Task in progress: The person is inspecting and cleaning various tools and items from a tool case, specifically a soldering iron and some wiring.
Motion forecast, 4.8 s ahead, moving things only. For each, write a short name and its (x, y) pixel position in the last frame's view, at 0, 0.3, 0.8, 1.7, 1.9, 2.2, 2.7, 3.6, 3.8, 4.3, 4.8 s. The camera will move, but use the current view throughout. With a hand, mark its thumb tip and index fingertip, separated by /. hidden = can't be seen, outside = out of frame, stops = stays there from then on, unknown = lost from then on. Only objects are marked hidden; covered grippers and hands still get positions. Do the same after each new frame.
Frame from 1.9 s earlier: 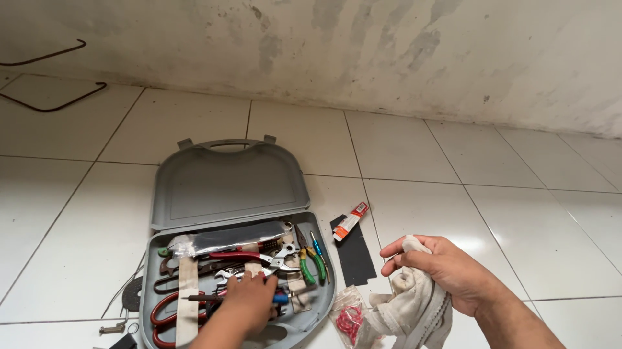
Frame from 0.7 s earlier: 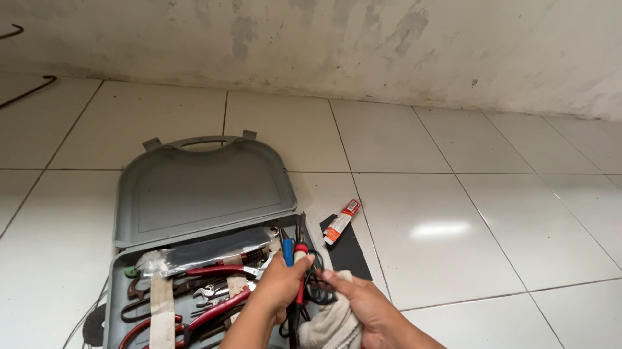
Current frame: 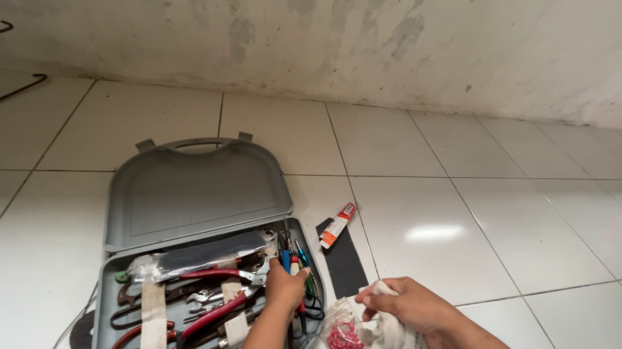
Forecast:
blue soldering iron: (287, 264) (291, 267) (282, 273) (275, 261) (277, 245) (278, 247) (279, 255) stops
off-white rag: (391, 325) (403, 329) (351, 319) (325, 333) (325, 334) (325, 339) (331, 329) (426, 317) (410, 329) (403, 338) outside
small clear zip bag: (341, 329) (341, 329) (341, 329) (341, 329) (341, 329) (341, 329) (341, 329) (341, 329) (341, 329) (358, 300) (292, 332)
red patterned cord: (343, 337) (343, 337) (343, 337) (343, 337) (343, 337) (343, 337) (343, 337) (343, 337) (343, 337) (358, 304) (293, 328)
left hand: (307, 271)/(282, 265) (304, 270)/(267, 251) (286, 282)/(254, 253) (285, 270)/(268, 262) (292, 259)/(275, 247) (283, 295)/(284, 249) (292, 289)/(282, 253) (302, 321)/(310, 280) (303, 310)/(312, 273) (275, 292)/(270, 273) (289, 271)/(276, 266)
right hand: (366, 299)/(358, 301) (381, 304)/(373, 308) (333, 333)/(326, 328) (310, 341)/(304, 325) (311, 343)/(304, 326) (311, 345)/(304, 327) (321, 334)/(312, 324) (401, 277)/(405, 284) (393, 305)/(390, 301) (374, 310)/(376, 305) (308, 324)/(313, 325)

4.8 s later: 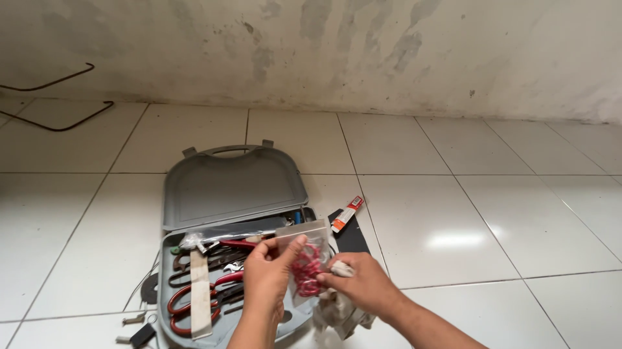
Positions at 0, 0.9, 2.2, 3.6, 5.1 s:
off-white rag: (342, 308) (284, 229) outside stops
small clear zip bag: (305, 260) (164, 270) (162, 307) outside outside
red patterned cord: (306, 269) (225, 247) (236, 248) (278, 228) (218, 289)
left hand: (304, 239)/(294, 239) (208, 217)/(214, 211) (209, 226)/(225, 247) (253, 243)/(266, 256) (160, 204)/(197, 204)
right hand: (319, 279)/(323, 283) (293, 182)/(289, 164) (273, 246)/(265, 247) (333, 189)/(328, 190) (292, 312)/(294, 306)

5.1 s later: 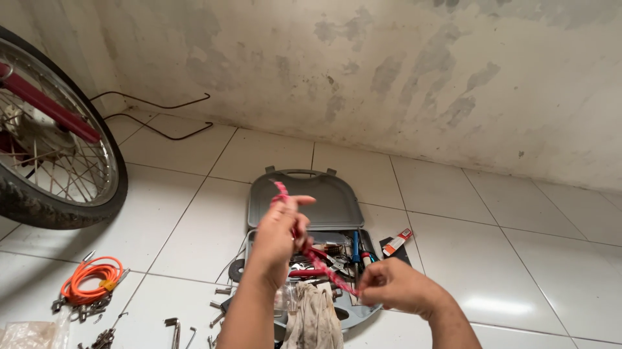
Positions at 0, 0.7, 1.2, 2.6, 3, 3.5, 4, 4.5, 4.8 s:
red patterned cord: (319, 264) (343, 253) (333, 256) (322, 269) (317, 292) (350, 224) (343, 225) (345, 237) (383, 242)
left hand: (288, 198)/(308, 203) (343, 218)/(347, 210) (344, 219)/(352, 218) (331, 221)/(337, 240) (336, 225)/(344, 240) (285, 220)/(280, 243) (262, 215)/(254, 243) (253, 239)/(252, 259) (264, 280)/(257, 288)
right hand: (362, 298)/(362, 296) (355, 228)/(349, 229) (352, 225)/(351, 224) (339, 232)/(342, 224) (347, 222)/(341, 217) (433, 211)/(426, 209) (446, 215)/(437, 213) (448, 210)/(439, 208) (429, 199)/(419, 198)

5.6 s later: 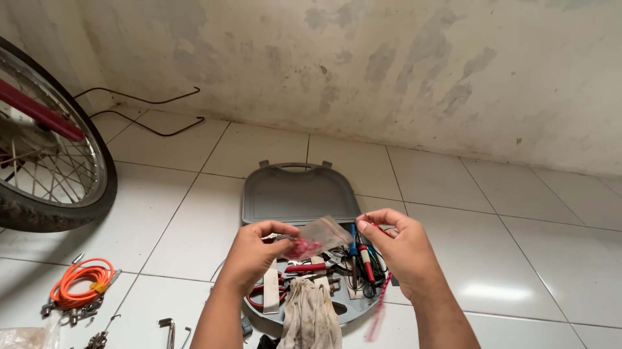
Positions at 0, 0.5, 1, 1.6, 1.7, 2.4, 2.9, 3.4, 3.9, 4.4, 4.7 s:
small clear zip bag: (315, 238) (321, 240) (336, 249) (327, 258) (324, 263) (345, 229) (341, 227) (292, 229) (310, 302) stops
red patterned cord: (386, 279) (371, 282) (362, 284) (357, 287) (354, 289) (368, 285) (370, 288) (373, 281) (389, 265) (399, 312) (380, 305)
red patterned cord: (302, 247) (309, 248) hidden hidden hidden (326, 226) (326, 224) (332, 222) (360, 229) (315, 241) (281, 254)
left hand: (290, 243)/(295, 233) (300, 239)/(306, 232) (346, 232)/(325, 233) (338, 228)/(330, 234) (337, 227)/(330, 235) (319, 215)/(315, 206) (313, 233)/(311, 224) (271, 245)/(268, 239) (294, 245)/(306, 265) (265, 202)/(280, 195) (284, 195)/(305, 198)
right hand: (361, 224)/(360, 224) (355, 239)/(351, 233) (347, 237)/(347, 230) (342, 242)/(349, 236) (345, 242)/(350, 237) (351, 240)/(344, 234) (351, 237)/(344, 237) (382, 215)/(377, 214) (398, 195)/(392, 190) (361, 254)/(361, 257) (353, 244)/(350, 245)

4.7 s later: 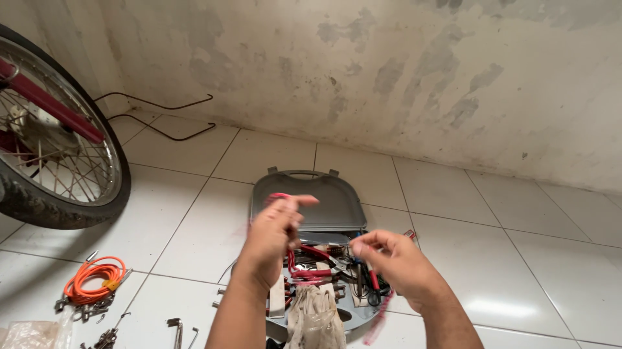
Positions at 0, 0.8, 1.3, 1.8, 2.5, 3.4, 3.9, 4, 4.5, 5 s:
red patterned cord: (382, 310) (378, 269) (393, 271) (383, 261) (347, 270) (357, 225) (343, 268) (337, 273) stops
red patterned cord: (292, 254) (373, 242) (371, 237) (345, 249) (347, 270) (357, 225) (343, 268) (337, 273) stops
left hand: (292, 200)/(312, 203) (349, 275)/(354, 290) (341, 264)/(346, 284) (305, 224)/(310, 188) (348, 206)/(376, 228) (350, 221)/(358, 238) (357, 226)/(365, 250) (357, 226)/(356, 258) (350, 227)/(356, 224) (357, 230)/(359, 229)
right hand: (357, 249)/(353, 250) (416, 199)/(401, 191) (424, 199)/(416, 180) (424, 195)/(417, 171) (366, 212)/(366, 203) (381, 214)/(378, 199) (369, 220)/(364, 208) (367, 221)/(361, 208) (367, 223)/(358, 217) (366, 222)/(363, 203)

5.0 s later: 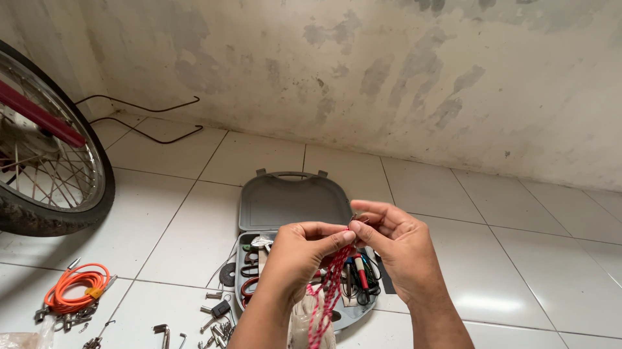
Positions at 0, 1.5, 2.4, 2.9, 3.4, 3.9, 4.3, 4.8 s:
red patterned cord: (330, 276) (323, 274) (323, 275) (321, 276) (322, 276) (325, 279) (326, 277) (314, 235)
red patterned cord: (330, 276) (323, 274) (323, 275) (321, 276) (322, 276) (325, 279) (326, 277) (314, 235)
left hand: (348, 234)/(350, 232) (343, 231)/(347, 231) (345, 233)/(350, 231) (341, 236)/(342, 235) (344, 238)/(345, 238) (345, 240)/(347, 243) (349, 247)/(351, 237) (286, 190)/(291, 193)
right hand: (357, 225)/(353, 206) (358, 227)/(356, 206) (356, 228)/(350, 218) (359, 226)/(350, 210) (356, 230)/(353, 215) (352, 232)/(347, 220) (349, 232)/(342, 226) (321, 256)/(312, 268)

